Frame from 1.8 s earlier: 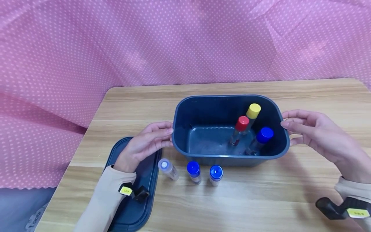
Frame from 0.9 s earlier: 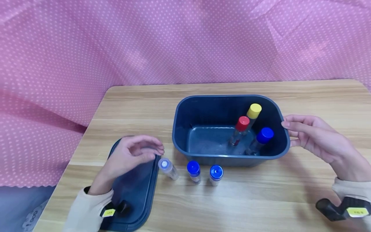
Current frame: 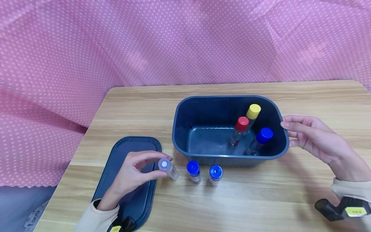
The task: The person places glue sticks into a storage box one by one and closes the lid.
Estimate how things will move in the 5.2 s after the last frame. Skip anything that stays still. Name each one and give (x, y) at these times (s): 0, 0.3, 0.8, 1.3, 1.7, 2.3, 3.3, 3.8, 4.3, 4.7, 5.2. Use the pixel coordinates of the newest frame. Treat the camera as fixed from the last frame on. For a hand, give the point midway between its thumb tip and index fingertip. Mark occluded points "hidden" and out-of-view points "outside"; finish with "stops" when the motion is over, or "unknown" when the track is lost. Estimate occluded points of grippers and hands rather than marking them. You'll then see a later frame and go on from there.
clear-capped glue stick: (169, 169) (169, 169) (168, 167) (165, 161) (164, 156) (155, 140) (174, 111) (197, 114) (198, 115) (200, 115) (201, 122)
left hand: (163, 165) (164, 164) (163, 162) (160, 156) (158, 150) (148, 134) (167, 100) (193, 105) (197, 107) (200, 108) (202, 115)

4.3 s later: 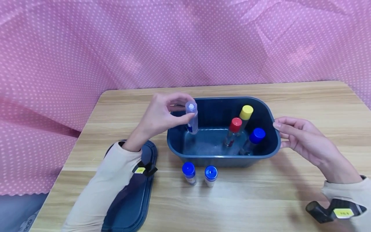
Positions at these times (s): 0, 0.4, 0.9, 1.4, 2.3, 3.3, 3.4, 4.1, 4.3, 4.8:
left hand: (191, 109) (194, 110) (196, 117) (195, 116) (186, 124) (182, 166) (182, 169) (185, 172) stops

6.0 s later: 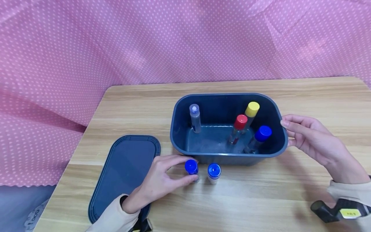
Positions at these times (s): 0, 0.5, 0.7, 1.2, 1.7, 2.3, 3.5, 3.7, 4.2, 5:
blue-capped glue stick: (192, 171) (192, 172) (191, 173) (190, 173) (186, 169) (175, 163) (182, 132) (184, 130) (190, 133) (193, 138)
left hand: (193, 170) (192, 172) (192, 172) (191, 173) (187, 169) (174, 162) (180, 128) (182, 125) (189, 128) (193, 134)

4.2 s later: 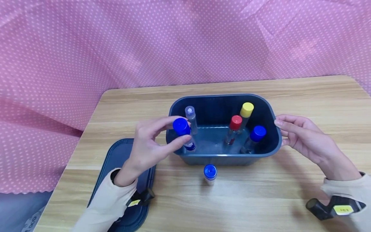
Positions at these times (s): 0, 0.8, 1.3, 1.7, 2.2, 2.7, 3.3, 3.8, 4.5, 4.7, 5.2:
blue-capped glue stick: (185, 135) (189, 139) (191, 139) (192, 142) stops
left hand: (184, 130) (189, 136) (191, 137) (193, 139) (194, 140) (193, 140) (193, 141) (195, 141) (191, 138) (193, 143) (197, 167)

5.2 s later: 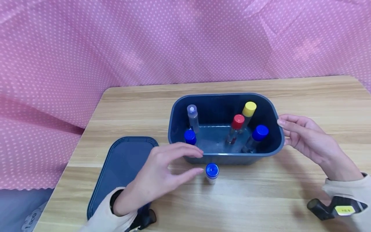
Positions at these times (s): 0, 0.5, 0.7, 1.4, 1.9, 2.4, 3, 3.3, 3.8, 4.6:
blue-capped glue stick: (212, 173) (212, 173) (212, 173) (212, 172) (213, 173) (213, 173) (212, 176) (213, 176) (215, 167) (218, 167)
left hand: (199, 164) (203, 175) (207, 174) (214, 172) (213, 172) (213, 173) (213, 176) (214, 176) (215, 168) (219, 168)

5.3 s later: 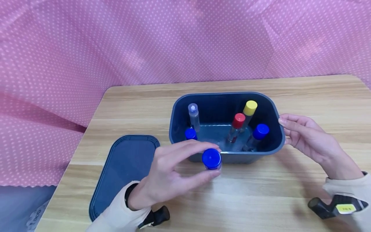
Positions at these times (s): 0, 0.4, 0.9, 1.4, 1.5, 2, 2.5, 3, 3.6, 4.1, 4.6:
blue-capped glue stick: (212, 162) (211, 172) (203, 162) (208, 144) (208, 139) (207, 131) (207, 130) (206, 132) (205, 134) stops
left hand: (214, 161) (213, 168) (202, 156) (205, 135) (205, 131) (203, 122) (205, 123) (207, 125) (207, 129) stops

